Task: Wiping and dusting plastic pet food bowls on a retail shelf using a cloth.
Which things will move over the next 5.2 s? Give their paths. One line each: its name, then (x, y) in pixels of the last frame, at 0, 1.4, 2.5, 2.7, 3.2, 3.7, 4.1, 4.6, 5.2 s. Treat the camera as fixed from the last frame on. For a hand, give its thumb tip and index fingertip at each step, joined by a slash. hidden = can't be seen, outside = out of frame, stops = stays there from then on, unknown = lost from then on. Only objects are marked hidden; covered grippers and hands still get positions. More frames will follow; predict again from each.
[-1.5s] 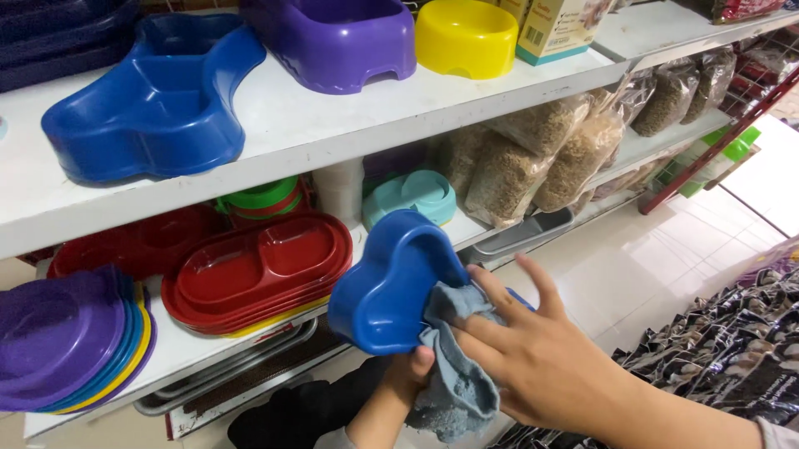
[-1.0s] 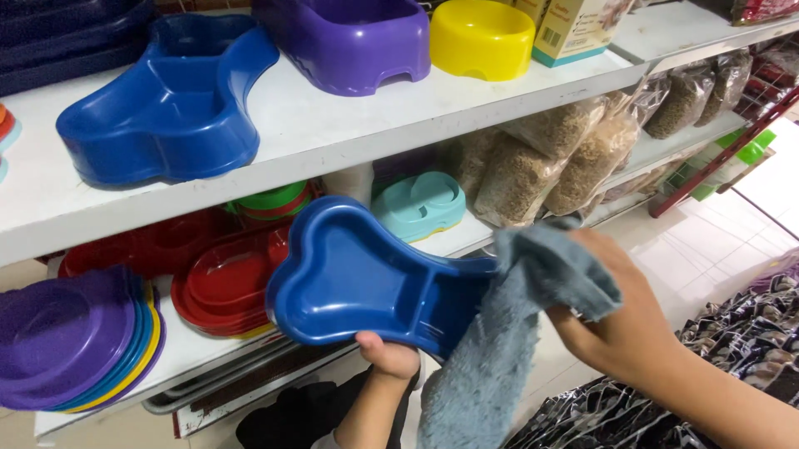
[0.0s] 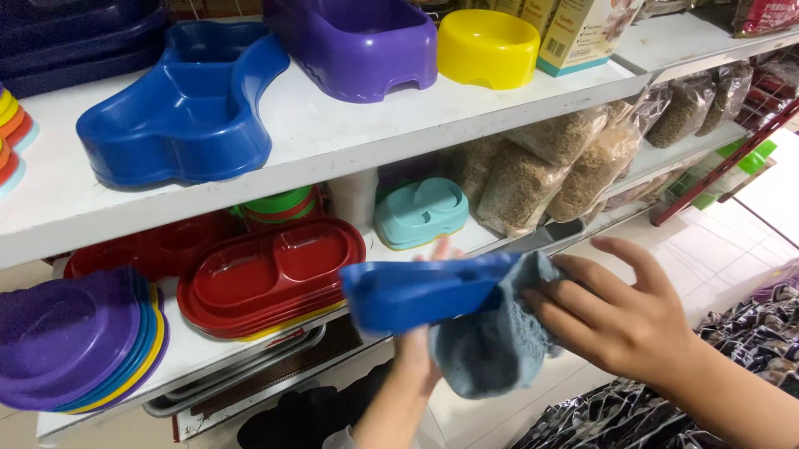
blue bone-shaped pet bowl: (449, 289) (430, 322) (468, 358) (441, 348) (432, 324) (443, 335) (420, 322) (371, 302) (383, 325)
gray-blue cloth: (502, 331) (488, 317) (492, 350) (501, 342) (505, 314) (507, 340) (513, 330) (519, 332) (517, 346)
left hand: (420, 265)/(455, 249) (411, 276)/(454, 249) (437, 340)/(507, 317) (423, 302)/(492, 284) (394, 270)/(404, 245) (398, 294)/(427, 280) (382, 268)/(406, 261) (324, 268)/(333, 257) (352, 271)/(358, 272)
right hand: (544, 304)/(533, 290) (491, 409)/(443, 354) (505, 372)/(476, 308) (501, 379)/(475, 314) (507, 309)/(515, 269) (488, 360)/(477, 312) (511, 402)/(466, 360) (510, 339)/(512, 308) (500, 329)/(509, 303)

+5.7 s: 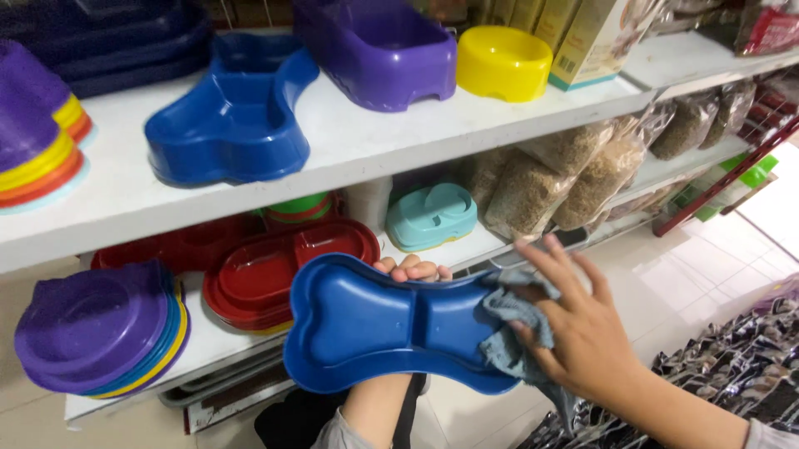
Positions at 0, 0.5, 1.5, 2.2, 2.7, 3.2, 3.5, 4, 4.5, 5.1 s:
blue bone-shaped pet bowl: (409, 322) (324, 321) (24, 47) outside outside (2, 109) (14, 107) (9, 113) (17, 103) (17, 103)
blue bone-shaped pet bowl: (237, 115) (237, 115) (237, 115) (237, 115) (237, 115) (237, 115) (237, 115) (285, 105) (367, 63) (451, 298)
gray-blue cloth: (522, 334) (440, 334) (324, 101) (254, 124) (171, 157) (176, 164) (169, 189) (403, 210) (488, 259) (617, 355)
left hand: (373, 271)/(378, 275) (215, 301)/(223, 273) outside outside outside outside outside outside (62, 272)/(87, 270) (377, 282)/(494, 274)
right hand: (520, 321)/(517, 280) (442, 348)/(397, 323) outside (196, 29)/(223, 30) (28, 61)/outside (54, 66)/(58, 49) (56, 87)/(46, 86) (291, 172)/(308, 144) (439, 209)/(446, 154) (536, 441)/(521, 397)

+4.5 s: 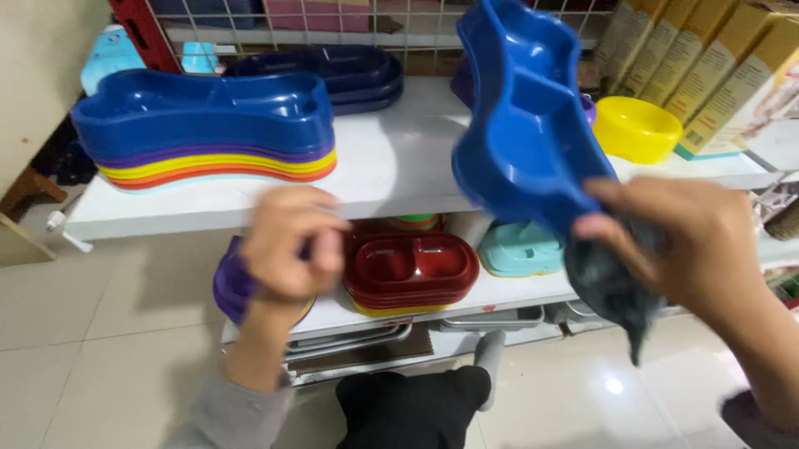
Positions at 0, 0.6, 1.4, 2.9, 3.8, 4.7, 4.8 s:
blue bone-shaped pet bowl: (527, 115) (554, 319) (567, 346) (573, 382) (586, 370) (575, 365) (573, 363)
gray-blue cloth: (614, 277) (706, 396) (706, 408) (616, 353) (612, 360) (603, 372) (602, 375)
left hand: (325, 221)/(334, 223) (489, 286)/(593, 301) (504, 312)/(603, 327) (540, 348)/(587, 345) (557, 351)/(580, 359) (546, 351)/(567, 358) (544, 350)/(567, 358)
right hand: (578, 232)/(591, 193) outside/(603, 415) (754, 422)/(740, 331) (597, 418)/(617, 324) (591, 426)/(613, 326) (593, 434)/(588, 353) (590, 435)/(583, 359)

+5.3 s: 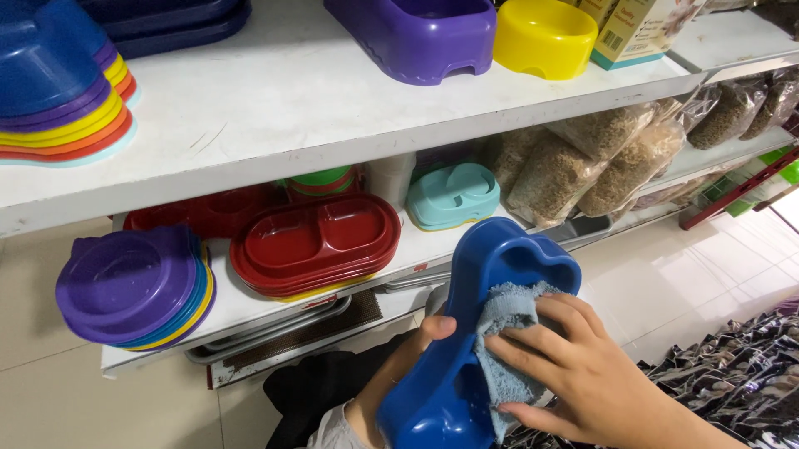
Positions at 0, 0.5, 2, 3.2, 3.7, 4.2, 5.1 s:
blue bone-shaped pet bowl: (472, 339) (488, 341) (496, 335) (475, 303) (489, 311) (493, 360) (500, 367)
gray-blue cloth: (514, 347) (528, 341) (541, 337) (598, 276) (642, 260) (550, 342) (552, 361)
left hand: (442, 318)/(481, 313) (459, 326)/(484, 309) (475, 360)/(506, 315) (440, 307)/(475, 270) (482, 341)/(490, 288) (526, 401)/(531, 343) (530, 404)/(540, 337)
right hand: (503, 412)/(487, 340) (535, 397)/(506, 341) (531, 373)/(538, 307) (684, 236)/(670, 215) (779, 245)/(735, 188) (563, 326)/(526, 275) (563, 337)/(538, 276)

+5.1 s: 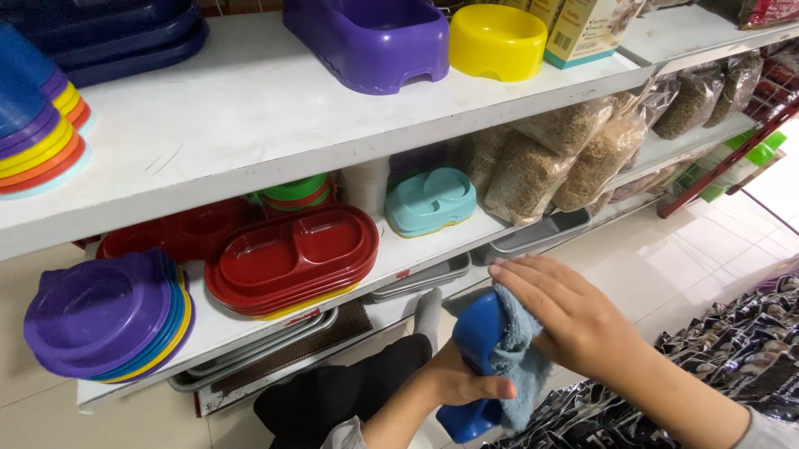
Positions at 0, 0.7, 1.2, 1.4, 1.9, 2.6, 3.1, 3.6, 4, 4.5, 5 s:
blue bone-shaped pet bowl: (479, 362) (475, 355) (460, 319) (434, 303) (466, 316) (504, 335) (503, 322) (479, 336) (478, 342) (478, 313) (451, 316)
gray-blue cloth: (522, 349) (519, 343) (498, 345) (485, 354) (550, 292) (553, 268) (548, 276) (529, 314) (516, 313) (513, 307) (490, 348)
left hand: (508, 394)/(518, 328) (500, 355)/(499, 306) (464, 344)/(456, 302) (419, 311)/(412, 269) (331, 264)/(433, 227) (478, 373)/(516, 319) (486, 375)/(512, 313) (506, 349)/(511, 312) (493, 337)/(466, 347) (481, 339)/(453, 294) (425, 297)/(425, 271)
right hand: (533, 325)/(500, 268) (527, 312)/(510, 271) (506, 338)/(497, 310) (476, 351)/(476, 296) (555, 296)/(522, 258) (568, 254)/(553, 212) (570, 256)/(568, 218) (547, 293)/(532, 264) (537, 300)/(530, 276) (522, 307)/(517, 297) (498, 336)/(487, 305)

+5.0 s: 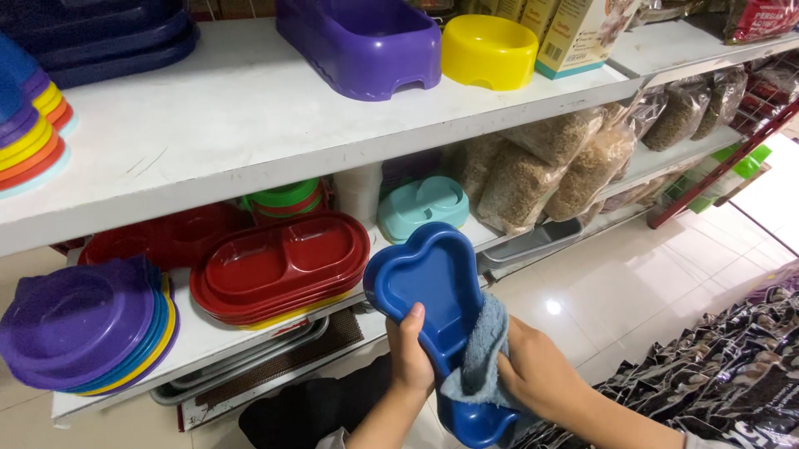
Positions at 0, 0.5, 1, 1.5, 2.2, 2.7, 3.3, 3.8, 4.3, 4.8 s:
blue bone-shaped pet bowl: (443, 327) (429, 323) (423, 314) (421, 318) (408, 311) (414, 314) (432, 303) (440, 315) (462, 315) (495, 327)
gray-blue cloth: (482, 359) (482, 351) (489, 347) (495, 358) (483, 354) (488, 364) (503, 380) (457, 404) (461, 402) (501, 387)
left hand: (417, 307)/(418, 281) (389, 305)/(413, 275) (361, 310)/(394, 264) (349, 322)/(431, 255) (332, 318)/(419, 250) (338, 309)/(434, 253) (359, 279)/(401, 256) (430, 337)/(449, 255) (419, 344)/(499, 284) (477, 377)/(513, 338)
right hand: (490, 347)/(479, 315) (496, 350)/(479, 306) (504, 345)/(482, 299) (504, 342)/(510, 317) (501, 358)/(487, 325) (506, 366)/(491, 322) (512, 356)/(499, 354) (482, 433)/(461, 379) (495, 400)/(480, 382) (523, 377)/(515, 325)

